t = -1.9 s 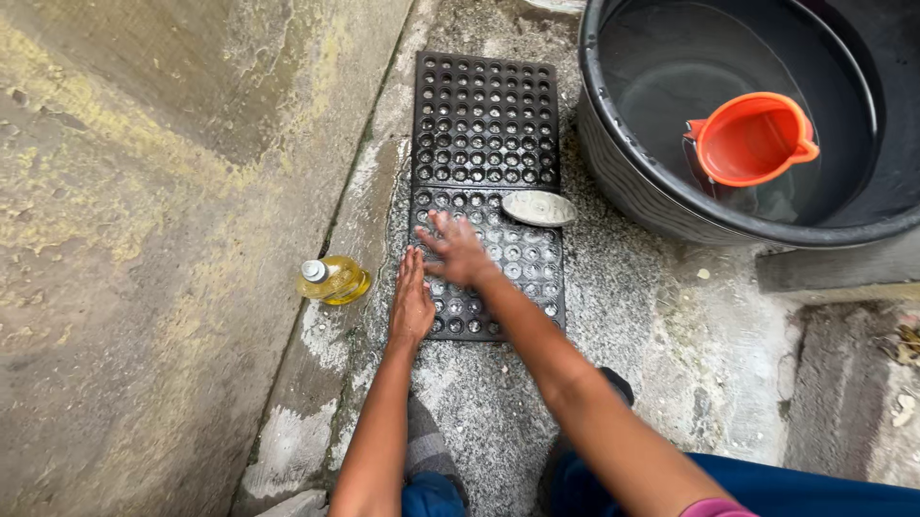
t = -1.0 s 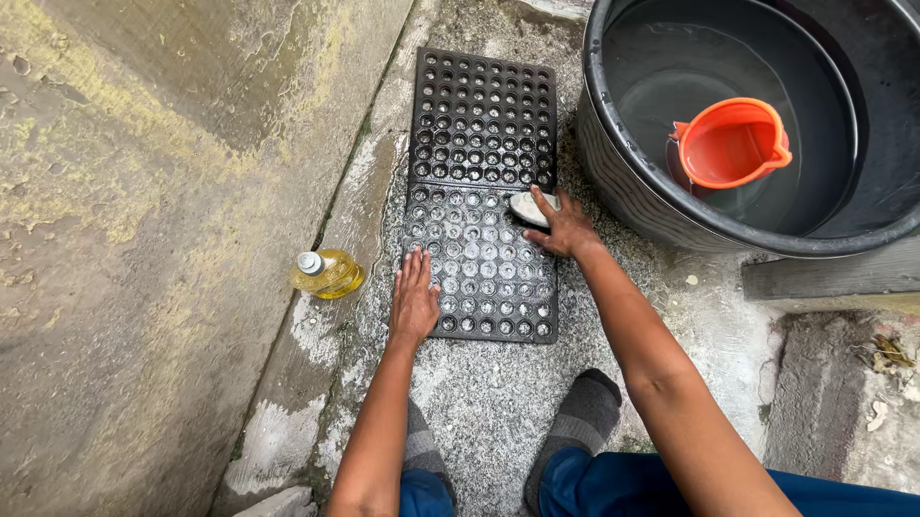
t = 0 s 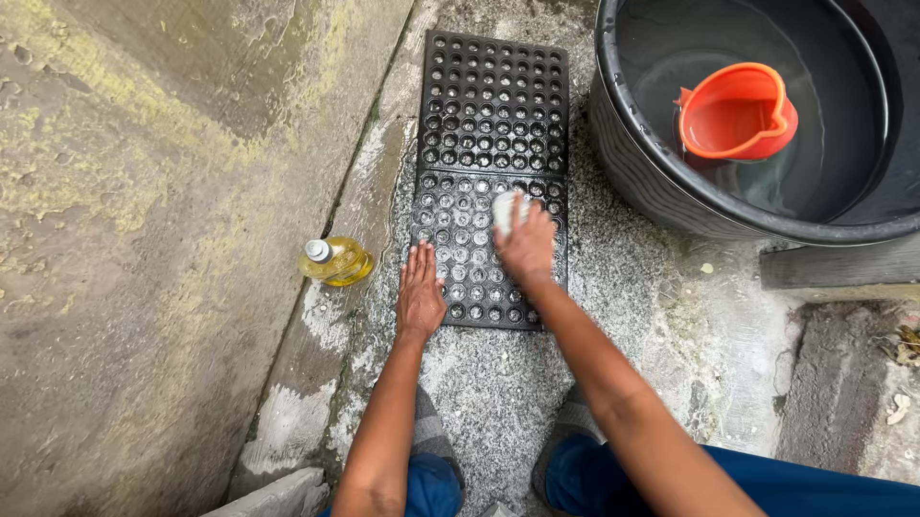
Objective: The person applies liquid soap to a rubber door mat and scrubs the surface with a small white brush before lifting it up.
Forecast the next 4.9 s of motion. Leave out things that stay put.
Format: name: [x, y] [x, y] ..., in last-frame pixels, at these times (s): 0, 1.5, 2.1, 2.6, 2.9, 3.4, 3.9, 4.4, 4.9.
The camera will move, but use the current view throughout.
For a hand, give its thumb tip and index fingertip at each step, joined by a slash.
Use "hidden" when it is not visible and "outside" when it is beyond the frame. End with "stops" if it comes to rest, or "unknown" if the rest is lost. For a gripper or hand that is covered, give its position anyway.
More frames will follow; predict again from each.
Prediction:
small white scrub brush: [510, 215] [478, 264] [518, 236] [533, 218] [457, 247] [504, 221] [547, 200] [498, 241] [453, 273]
black perforated rubber door mat: [492, 175] [492, 175] [492, 175] [492, 175] [492, 175] [492, 175] [492, 175] [499, 197] [476, 187]
left hand: [437, 277]/[428, 244] [432, 280]/[417, 255] [450, 283]/[436, 239] [455, 289]/[440, 233] [453, 289]/[431, 237] [453, 295]/[430, 240] [449, 294]/[431, 241] [449, 288]/[438, 240] [412, 284]/[420, 239]
right hand: [494, 228]/[518, 197] [465, 275]/[484, 233] [507, 247]/[531, 225] [515, 230]/[543, 198] [445, 262]/[463, 226] [489, 230]/[517, 198] [528, 202]/[551, 168] [489, 257]/[503, 221] [446, 294]/[456, 254]

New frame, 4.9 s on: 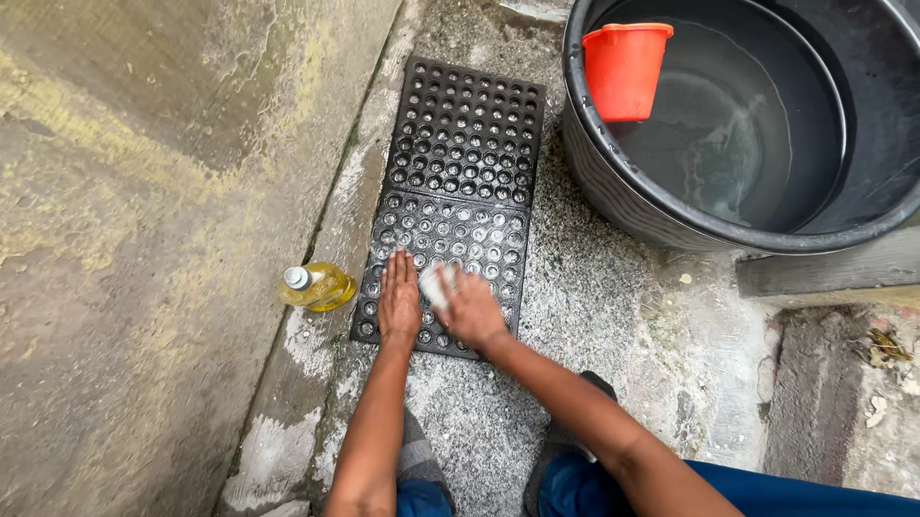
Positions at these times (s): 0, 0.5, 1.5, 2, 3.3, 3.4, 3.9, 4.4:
small white scrub brush: [438, 286] [519, 223] [442, 297] [509, 235] [511, 230] [509, 226] [508, 236] [468, 282]
left hand: [399, 298]/[405, 253] [421, 287]/[413, 252] [424, 297]/[414, 254] [434, 294]/[419, 259] stops
right hand: [432, 307]/[441, 267] [505, 236]/[524, 204] [441, 315]/[451, 275] [495, 249]/[510, 213] [495, 242]/[511, 206] [494, 241]/[509, 203] [491, 252]/[502, 218] [464, 303]/[459, 267]

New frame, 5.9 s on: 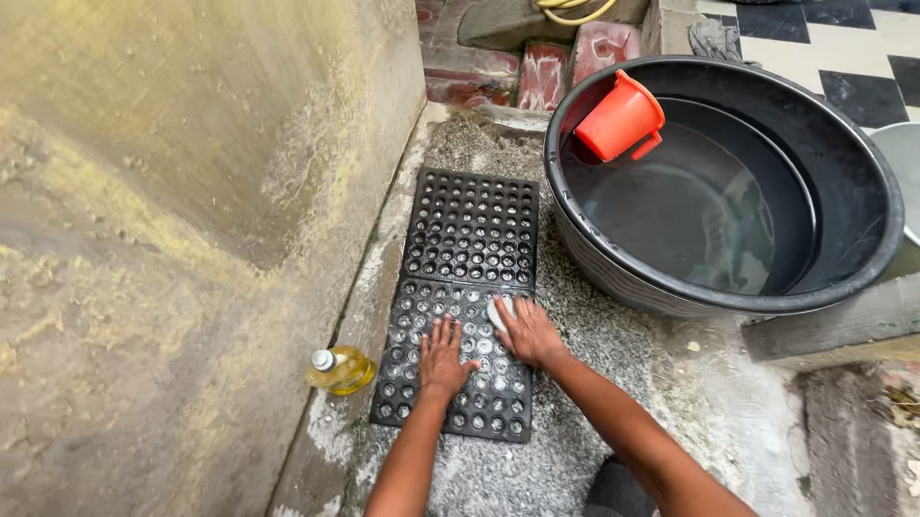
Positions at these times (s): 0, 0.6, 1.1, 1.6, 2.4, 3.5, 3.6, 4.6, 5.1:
small white scrub brush: [503, 314] [496, 332] [504, 294] [516, 300] [517, 307] [533, 270] [530, 272] [484, 286] [460, 301]
black perforated rubber door mat: [466, 289] [466, 289] [466, 289] [466, 289] [469, 269] [498, 260] stops
left hand: [479, 364]/[456, 319] [474, 363]/[450, 321] [462, 358]/[440, 310] [472, 366]/[447, 317] [462, 364]/[418, 323] [460, 364]/[448, 333] [462, 364]/[450, 334] [457, 370]/[441, 334] [461, 366]/[437, 332]
right hand: [495, 332]/[497, 297] [494, 350]/[495, 313] [493, 313]/[499, 280] [506, 314]/[512, 285] [502, 319]/[513, 290] [517, 279]/[526, 252] [513, 286]/[521, 259] [477, 301]/[479, 272] [458, 318]/[454, 287]

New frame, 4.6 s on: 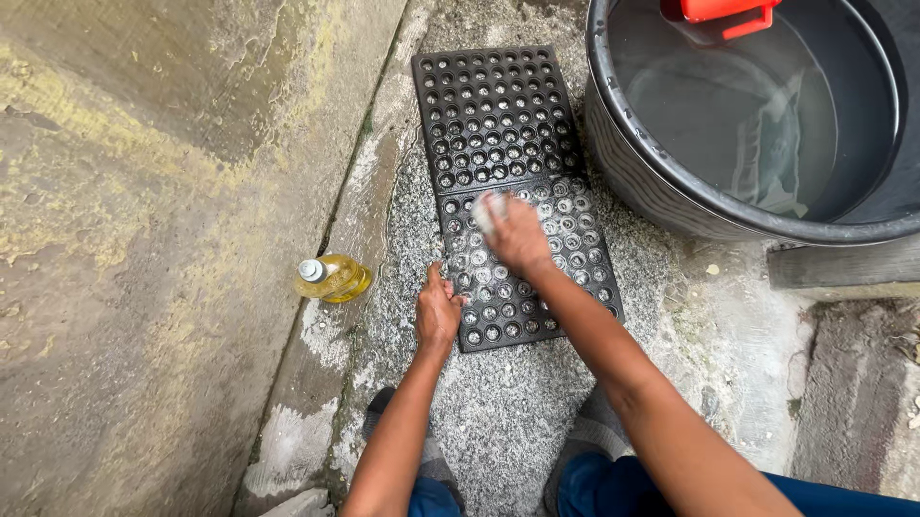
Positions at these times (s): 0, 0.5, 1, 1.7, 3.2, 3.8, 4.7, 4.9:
small white scrub brush: [490, 214] [462, 229] [434, 243] [440, 218] [499, 195] [483, 234] [523, 230] [442, 274]
black perforated rubber door mat: [512, 188] [509, 188] [512, 187] [507, 189] [509, 188] [514, 192] [499, 181] [496, 178]
left hand: [454, 304]/[439, 264] [458, 300]/[434, 262] [463, 292]/[433, 262] [466, 302]/[441, 270] [466, 293]/[449, 282] [469, 295]/[455, 284] [428, 279]/[420, 273] [420, 280]/[415, 261]
right hand: [481, 230]/[486, 197] [458, 248]/[456, 213] [433, 258]/[431, 219] [431, 233]/[435, 197] [485, 209]/[499, 173] [478, 257]/[479, 223] [508, 245]/[532, 234] [436, 292]/[441, 253]

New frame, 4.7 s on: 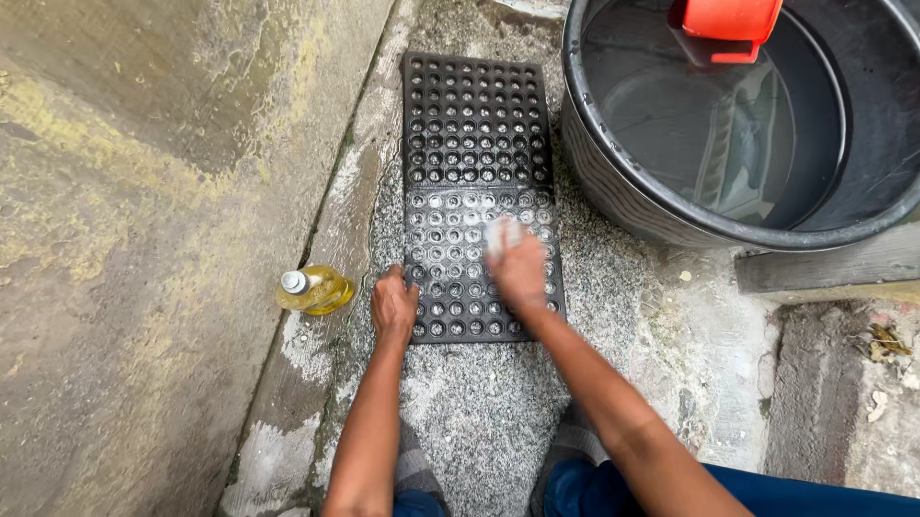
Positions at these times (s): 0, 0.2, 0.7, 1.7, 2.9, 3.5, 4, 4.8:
small white scrub brush: [503, 238] [423, 283] [475, 260] [471, 253] [458, 288] [464, 251] [495, 216] [492, 217]
black perforated rubber door mat: [479, 191] [475, 188] [470, 188] [465, 184] [463, 186] stops
left hand: [409, 289]/[401, 282] [401, 289]/[396, 271] [411, 278]/[403, 265] [428, 297]/[420, 266] [403, 291]/[402, 261] [418, 296]/[416, 264] [430, 300]/[421, 273] [435, 297]/[423, 267]
right hand: [489, 253]/[511, 242] [417, 302]/[422, 262] [468, 272]/[478, 240] [468, 270]/[474, 238] [450, 309]/[450, 267] [454, 268]/[463, 229] [480, 228]/[492, 191] [477, 230]/[486, 192]

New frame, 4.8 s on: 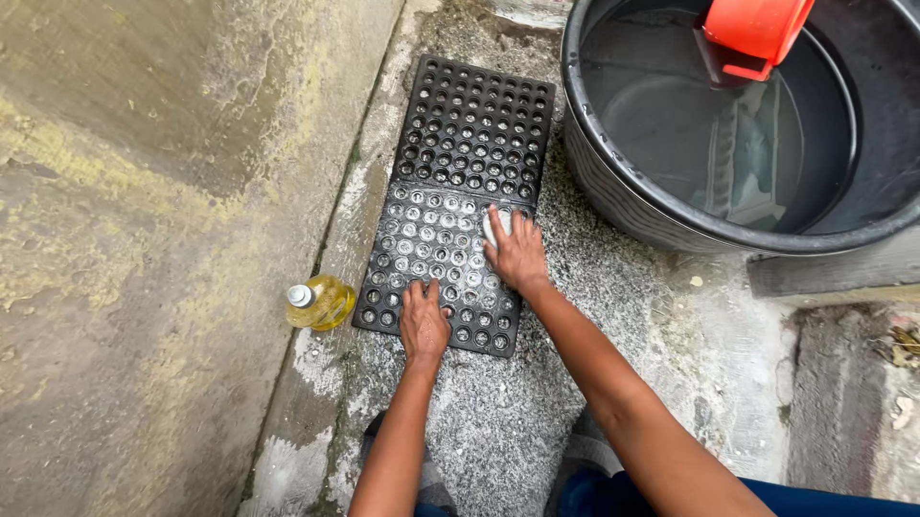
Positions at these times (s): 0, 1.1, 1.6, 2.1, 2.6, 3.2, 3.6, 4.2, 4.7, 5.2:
small white scrub brush: [499, 228] [460, 296] [501, 217] [485, 255] [488, 260] [526, 218] [497, 273] [506, 263] [480, 267] [489, 263]
black perforated rubber door mat: [463, 198] [461, 197] [460, 195] [461, 204] [460, 200] [461, 199] [456, 202] [458, 200] [459, 209] [469, 216]
left hand: [444, 311]/[432, 280] [453, 320]/[435, 279] [446, 313]/[436, 280] [443, 323]/[432, 281] [447, 323]/[431, 283] [435, 316]/[429, 283] [434, 318]/[428, 283] [442, 314]/[430, 279] [435, 362]/[429, 290] [438, 374]/[436, 293]
right hand: [484, 241]/[492, 203] [453, 318]/[447, 278] [489, 230]/[496, 194] [478, 270]/[479, 238] [476, 280]/[481, 244] [511, 230]/[522, 194] [483, 285]/[497, 247] [492, 272]/[508, 238] [469, 284]/[476, 246] [473, 276]/[485, 237]

